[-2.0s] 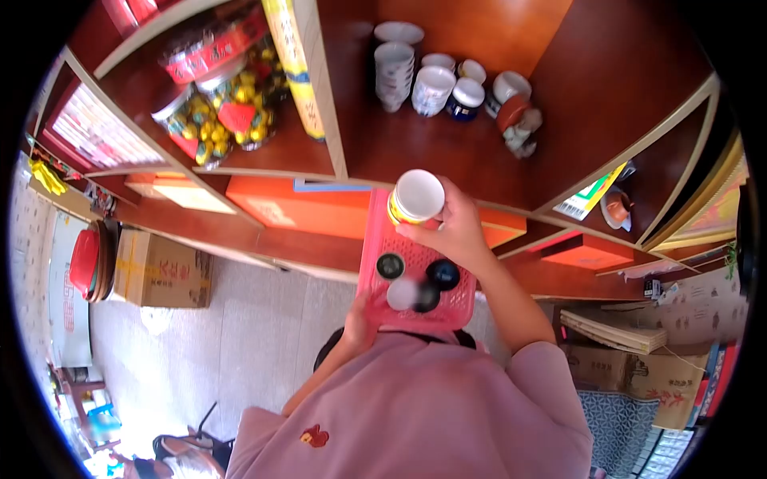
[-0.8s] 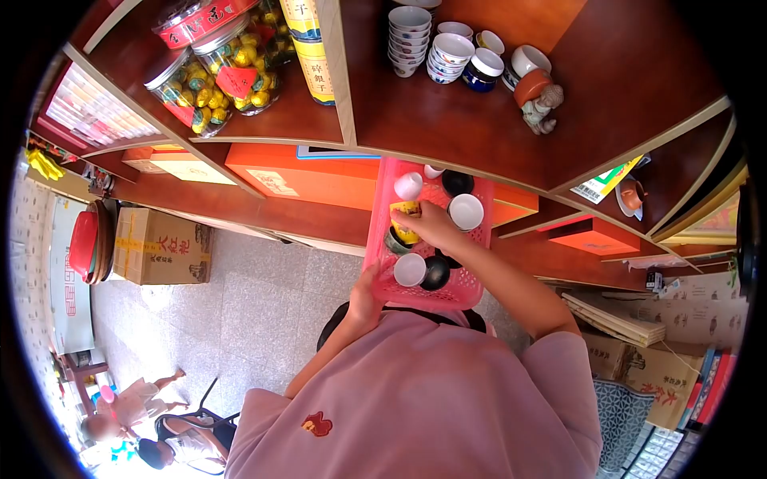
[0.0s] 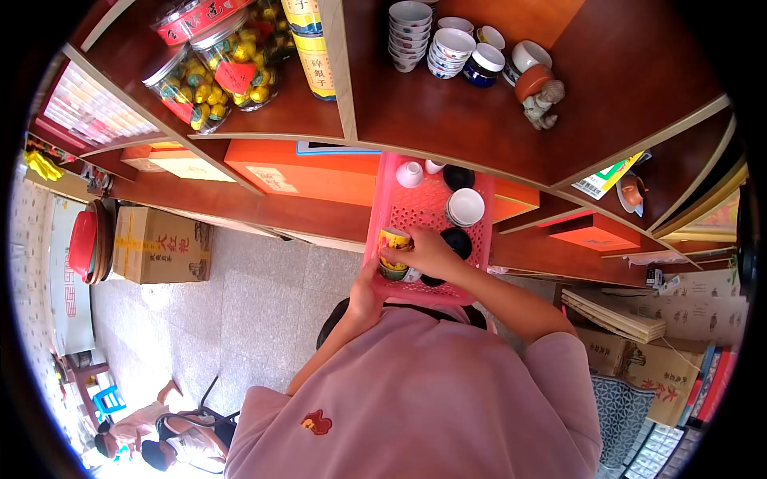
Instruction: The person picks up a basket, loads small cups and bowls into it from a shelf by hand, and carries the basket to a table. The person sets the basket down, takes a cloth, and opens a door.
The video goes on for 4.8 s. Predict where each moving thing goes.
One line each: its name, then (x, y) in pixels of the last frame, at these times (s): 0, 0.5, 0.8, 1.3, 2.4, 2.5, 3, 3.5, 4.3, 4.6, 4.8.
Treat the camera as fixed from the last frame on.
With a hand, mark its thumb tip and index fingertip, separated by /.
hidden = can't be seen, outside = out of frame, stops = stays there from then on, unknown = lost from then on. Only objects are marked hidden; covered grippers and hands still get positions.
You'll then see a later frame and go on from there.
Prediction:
navy and white cup stack: (483, 65) (483, 65) (487, 66) (484, 66) (436, 244) (439, 247) (429, 244) (437, 252) stops
stack of blue-patterned white cups: (449, 53) (449, 53) (449, 53) (449, 53) (449, 53) (449, 53) (449, 53) (449, 53) (457, 56) (472, 112) (445, 196)
right hand: (385, 255)/(404, 245) (392, 240)/(405, 196) (474, 81)/(514, 51) (470, 72)/(493, 59) (432, 269)/(445, 242) (434, 270)/(447, 244) (430, 276)/(439, 238) (458, 149)/(474, 112) (443, 71)/(473, 54) (452, 138)/(490, 117) (436, 229)/(465, 194)

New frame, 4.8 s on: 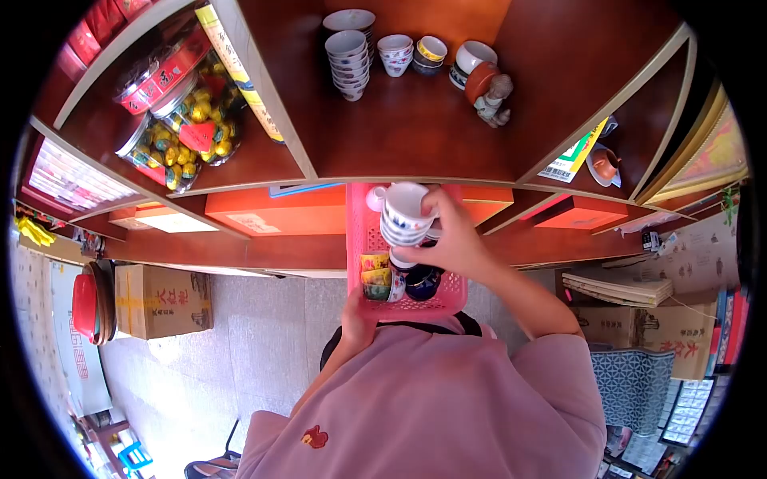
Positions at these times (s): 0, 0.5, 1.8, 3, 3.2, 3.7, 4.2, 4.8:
stack of blue-patterned white cups: (406, 216) (374, 218) (368, 235) stops
tall stack of white patterned cups: (349, 65) (349, 65) (351, 61) (417, 119) (427, 188) (394, 238) (395, 244) (402, 239)
right hand: (402, 249)/(423, 211) (367, 244)/(378, 209) (325, 75)/(368, 45) (389, 152)/(444, 99) (403, 223)/(432, 177) (410, 240)/(400, 228) (409, 243)/(395, 244) (413, 279)/(405, 273)

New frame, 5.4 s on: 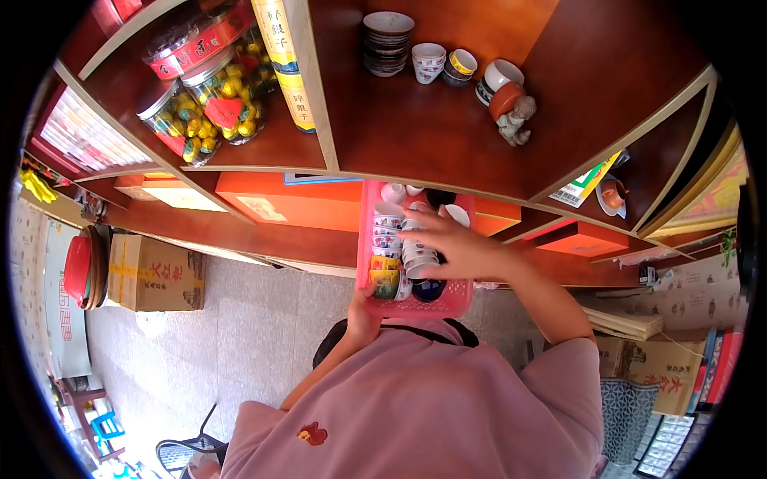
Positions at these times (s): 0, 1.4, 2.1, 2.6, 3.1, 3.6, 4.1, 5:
short stack of floral cups: (428, 62) (426, 167) (379, 209) (390, 197) stops
right hand: (429, 263)/(406, 238) (415, 187)/(426, 136) (386, 215)/(367, 192) (383, 210)/(391, 173) (419, 215)/(423, 197) (422, 21)/(423, 46) (393, 30)/(389, 43) (387, 33)/(399, 28)

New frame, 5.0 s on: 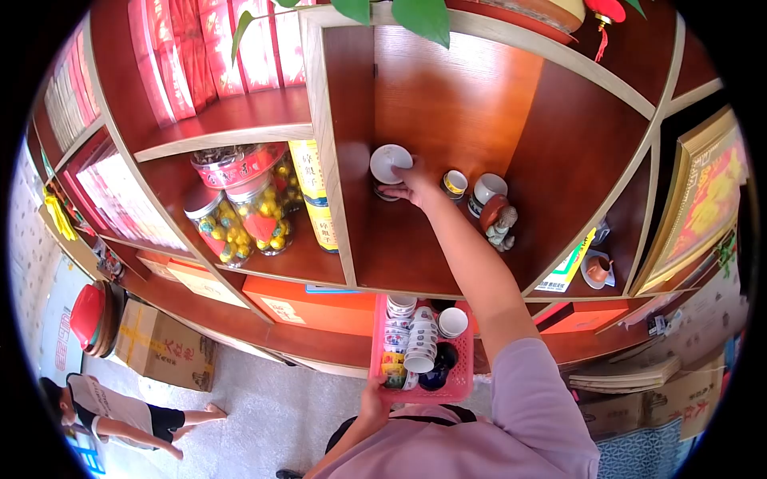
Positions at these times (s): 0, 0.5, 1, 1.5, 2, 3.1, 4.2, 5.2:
stack of brown-rimmed bowls: (391, 166) (399, 166) (410, 163) (464, 315) (477, 327) (453, 341) (448, 362) (446, 362)
right hand: (392, 165)/(401, 157) (400, 164)/(412, 158) (414, 164)/(415, 156) (476, 319)/(466, 300) (485, 328)/(488, 311) (465, 352)/(462, 337) (456, 370)/(464, 339) (457, 349)/(463, 331)

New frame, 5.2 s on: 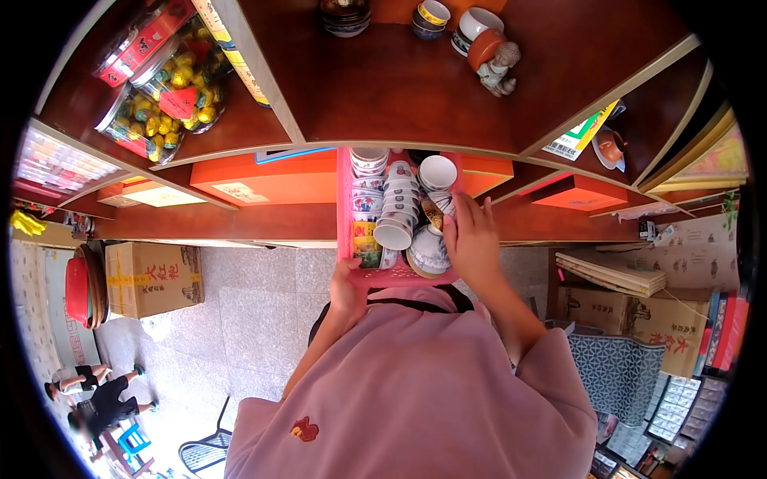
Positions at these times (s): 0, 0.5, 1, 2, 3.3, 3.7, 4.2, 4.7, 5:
stack of brown-rimmed bowls: (433, 235) (434, 235) (433, 236) hidden (415, 249) stops
yellow and dark cup stack: (430, 19) (430, 19) (430, 19) (430, 19) (428, 17) (418, 57) (394, 173) stops
right hand: (447, 219)/(453, 194) (476, 203)/(481, 182) (443, 215)/(453, 182) (390, 210)/(422, 173) (410, 27)/outside (405, 76)/(411, 58) (397, 205)/(401, 179) (391, 199)/(396, 174) (399, 190)/(395, 172)

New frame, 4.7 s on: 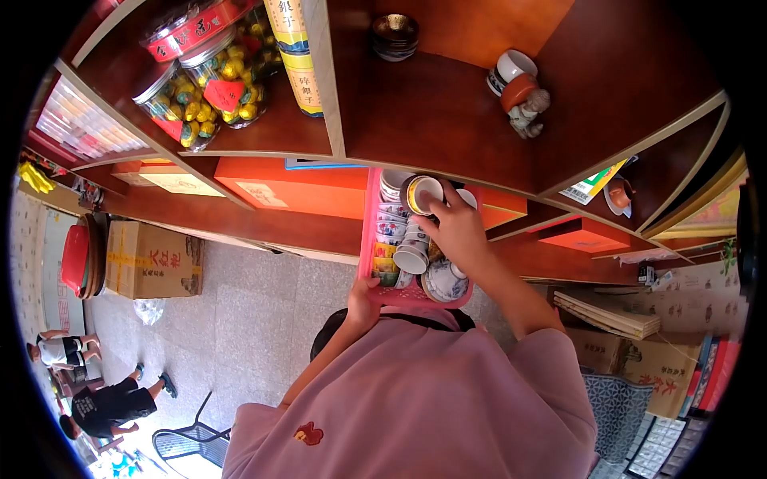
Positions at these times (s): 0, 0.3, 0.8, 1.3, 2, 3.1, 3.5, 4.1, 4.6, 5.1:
pink plastic basket: (419, 234) (419, 235) (417, 238) (414, 252) (410, 294) (461, 141) (461, 130) (463, 131) (460, 139) (457, 136)
yellow and dark cup stack: (421, 196) (421, 194) (444, 199) (480, 220) (492, 281) (507, 74) (506, 58) (464, 68) (467, 80) (467, 80)
left hand: (373, 279)/(384, 259) (374, 279)/(385, 261) (371, 286)/(380, 261) (360, 312)/(372, 280) (348, 368)/(361, 332) (403, 187)/(412, 170) (401, 158)/(411, 153) (425, 220)/(428, 169) (419, 219)/(416, 210) (415, 221)/(415, 211)
right hand: (419, 223)/(426, 201) (427, 216)/(426, 198) (442, 226)/(447, 211) (466, 243)/(471, 227) (465, 304)/(479, 287) (499, 92)/(502, 84) (498, 77)/(502, 69) (491, 89)/(479, 71) (422, 20)/(437, 19) (389, 30)/(391, 41)

